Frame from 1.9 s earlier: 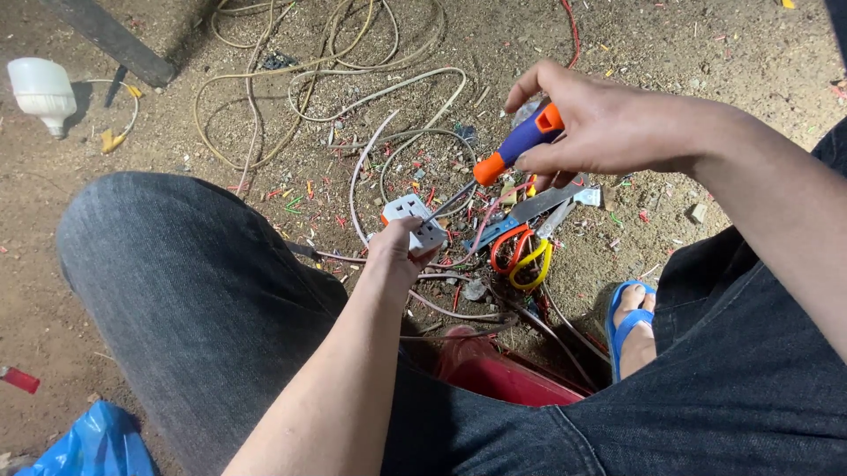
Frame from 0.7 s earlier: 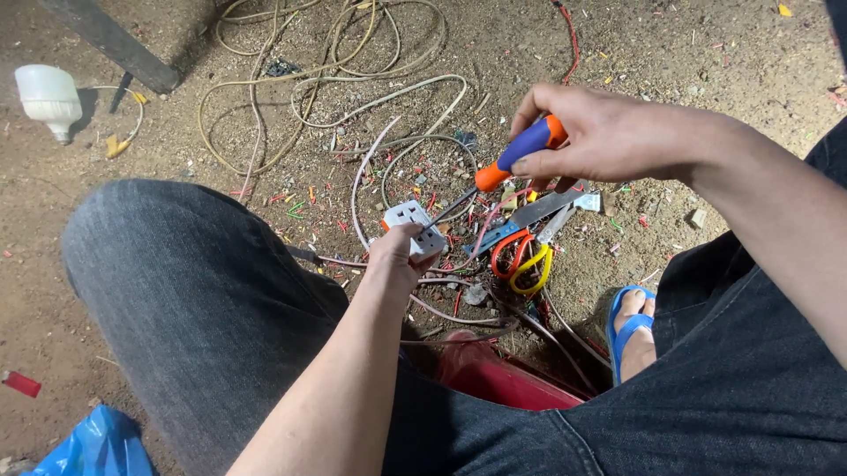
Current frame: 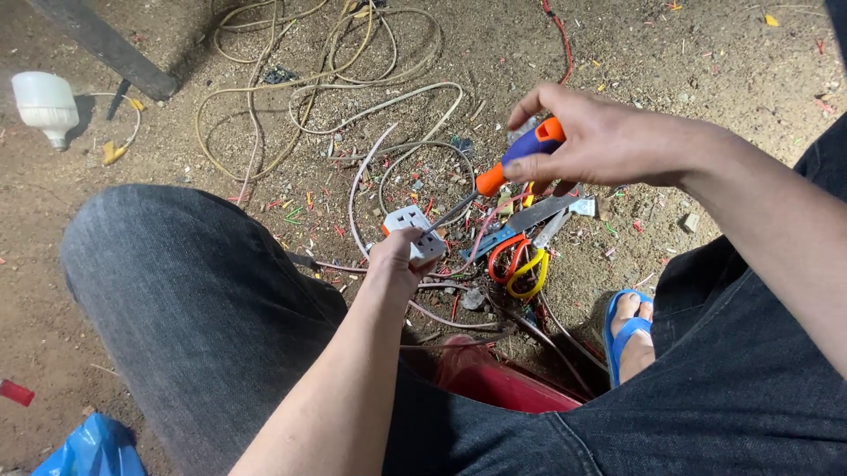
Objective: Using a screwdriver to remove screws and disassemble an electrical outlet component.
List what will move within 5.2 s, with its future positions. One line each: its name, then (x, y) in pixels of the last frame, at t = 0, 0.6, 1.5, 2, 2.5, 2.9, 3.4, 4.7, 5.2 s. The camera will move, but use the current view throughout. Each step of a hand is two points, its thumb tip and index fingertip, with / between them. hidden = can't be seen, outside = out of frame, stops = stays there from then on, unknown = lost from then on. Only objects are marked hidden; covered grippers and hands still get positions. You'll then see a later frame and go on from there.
white and orange electrical outlet: (413, 234) (414, 232) (411, 231) (413, 230) (413, 229) (414, 229) (415, 232) (418, 230) (421, 215)
orange and blue screwdriver: (502, 171) (504, 171) (502, 167) (502, 163) (499, 164) (504, 163) (498, 169) (503, 162) (504, 137)
left hand: (421, 232)/(416, 233) (421, 231)/(414, 232) (419, 229)/(415, 230) (418, 228)/(415, 227) (419, 229)/(415, 228) (419, 228)/(418, 228) (423, 230)/(414, 232) (424, 227)/(419, 229) (424, 210)/(421, 210)
right hand: (513, 172)/(511, 135) (506, 152)/(523, 152) (513, 165)/(515, 129) (527, 167)/(519, 119) (519, 164)/(510, 122) (507, 148)/(515, 125) (521, 176)/(504, 131) (505, 162)/(506, 127) (504, 88)/(525, 116)

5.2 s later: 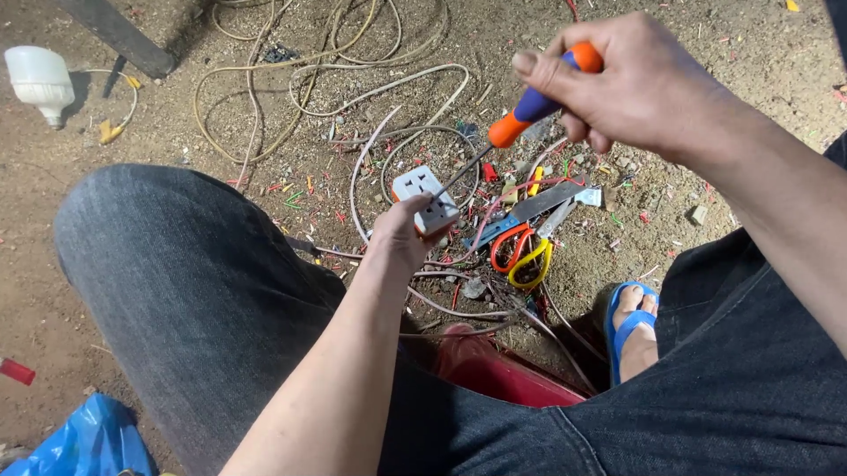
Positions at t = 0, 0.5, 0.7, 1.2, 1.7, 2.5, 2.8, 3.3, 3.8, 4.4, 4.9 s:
white and orange electrical outlet: (425, 201) (411, 186) (409, 184) (411, 182) (409, 187) (418, 181) (420, 182) (413, 212) (417, 220) stops
orange and blue screwdriver: (516, 120) (512, 100) (531, 53) (541, 40) (534, 86) (526, 96) (526, 98) (504, 151) (506, 166) (506, 170) (509, 175)
left hand: (428, 196)/(425, 196) (414, 180)/(411, 183) (386, 163)/(409, 172) (381, 162)/(395, 178) (367, 168)/(399, 170) (384, 160)/(407, 166) (391, 161)/(406, 167) (421, 209)/(411, 210) (426, 217)/(418, 219) stops
right hand: (518, 67)/(539, 97) (524, 40)/(543, 59) outside/(608, 9) outside/(639, 6) (572, 13)/(565, 43) (554, 8)/(563, 39) (552, 21)/(579, 56) (503, 156)/(504, 136) (507, 162)/(524, 146) (525, 180)/(528, 149) (515, 173)/(545, 166)

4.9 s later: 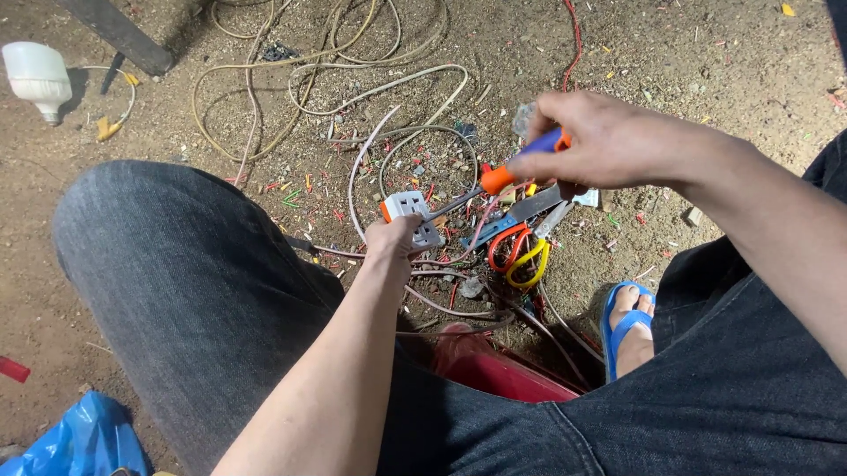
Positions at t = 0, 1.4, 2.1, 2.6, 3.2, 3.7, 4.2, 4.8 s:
white and orange electrical outlet: (410, 219) (413, 207) (395, 186) (393, 191) (400, 195) (389, 174) (380, 150) (376, 166)
orange and blue screwdriver: (506, 175) (522, 176) (621, 12) (599, 27) (599, 41) (550, 73) (553, 98) (497, 142)
left hand: (419, 217)/(409, 220) (422, 203)/(408, 204) (404, 178)/(392, 175) (403, 182)/(392, 183) (412, 187)/(389, 192) (401, 164)/(385, 166) (341, 128)/(371, 143) (334, 147)/(364, 157)
right hand: (511, 173)/(540, 166) (520, 157)/(535, 160) (648, 34)/(638, 39) (628, 51)/(601, 61) (630, 59)/(604, 72) (567, 59)/(582, 72) (571, 95)/(562, 93) (501, 138)/(504, 139)

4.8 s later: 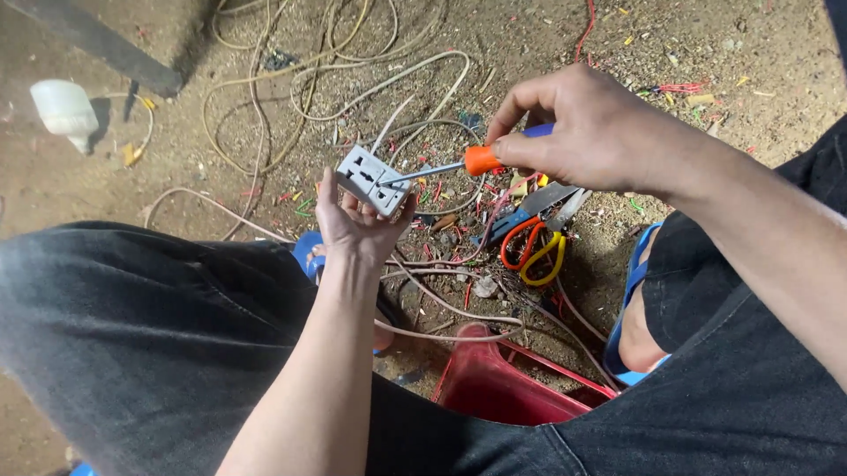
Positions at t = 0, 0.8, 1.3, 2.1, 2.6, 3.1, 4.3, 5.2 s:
white and orange electrical outlet: (373, 181) (397, 218) (400, 224) (406, 223) (404, 219) (402, 219) (407, 215) (441, 181)
orange and blue screwdriver: (486, 157) (482, 174) (480, 177) (482, 183) (485, 181) (487, 185) (495, 181) (565, 140)
left hand: (327, 169)/(360, 172) (405, 218)/(395, 214) (409, 220)/(403, 224) (414, 221)/(403, 222) (411, 218)/(402, 218) (411, 218)/(399, 220) (415, 211)/(407, 214) (442, 175)/(437, 189)
right hand: (490, 154)/(494, 153) (486, 168)/(495, 161) (483, 167)/(485, 155) (498, 185)/(466, 149) (499, 187)/(471, 147) (501, 195)/(477, 148) (485, 190)/(486, 161) (572, 134)/(573, 145)

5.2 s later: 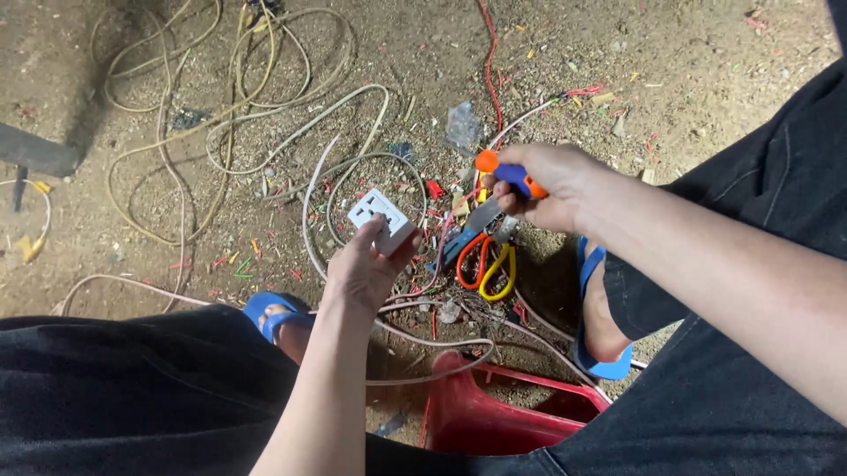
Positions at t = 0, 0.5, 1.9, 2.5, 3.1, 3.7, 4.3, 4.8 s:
white and orange electrical outlet: (381, 221) (377, 224) (376, 224) (350, 190) (312, 215) (402, 193) (352, 204) (322, 223)
orange and blue screwdriver: (492, 164) (489, 173) (468, 206) (464, 190) (428, 183) (438, 169) (426, 169) (427, 230)
left hand: (381, 216)/(380, 229) (378, 224)/(376, 230) (380, 227)/(376, 228) (319, 201)/(337, 196) (276, 225)/(308, 207) (391, 198)/(410, 185) (322, 208)/(354, 202) (287, 231)/(330, 226)
right hand: (497, 158)/(501, 167) (498, 164)/(497, 178) (475, 212)/(470, 216) (473, 199)/(470, 202) (440, 181)/(441, 178) (394, 209)/(430, 178) (411, 172)/(424, 180) (425, 217)/(428, 242)

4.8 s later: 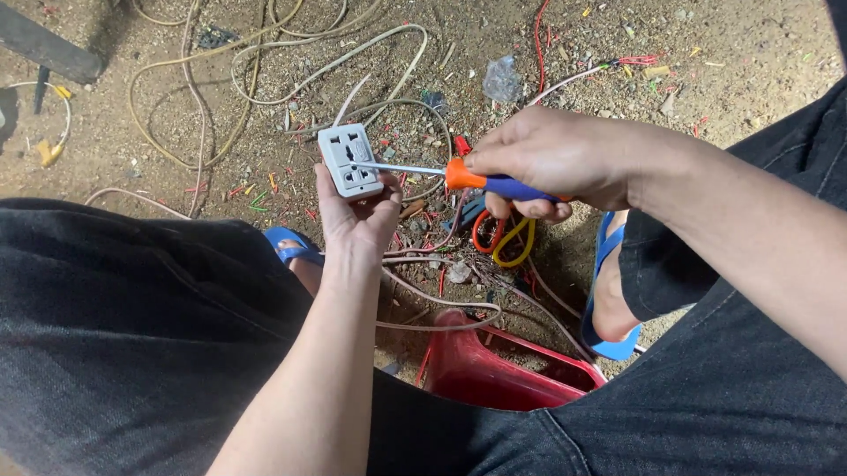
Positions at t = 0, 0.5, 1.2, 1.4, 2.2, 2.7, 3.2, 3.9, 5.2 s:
white and orange electrical outlet: (349, 161) (365, 165) (365, 166) (370, 172) (375, 173) (378, 172) (379, 172) (379, 172) (396, 173)
orange and blue screwdriver: (466, 175) (482, 178) (481, 164) (486, 171) (489, 182) (489, 185) (491, 184) (491, 188) (492, 195)
left hand: (313, 163)/(357, 166) (329, 149)/(356, 163) (336, 153)/(357, 157) (337, 155)/(362, 159) (342, 152)/(365, 173) (346, 154)/(366, 173) (346, 153)/(368, 175) (349, 151)/(369, 173) (371, 151)/(389, 170)
right hand: (467, 159)/(463, 189) (486, 166)/(495, 195) (473, 169)/(508, 186) (492, 159)/(550, 185) (504, 181)/(515, 191) (507, 186)/(519, 193) (499, 188)/(515, 192) (504, 189)/(523, 198) (499, 193)/(517, 213)

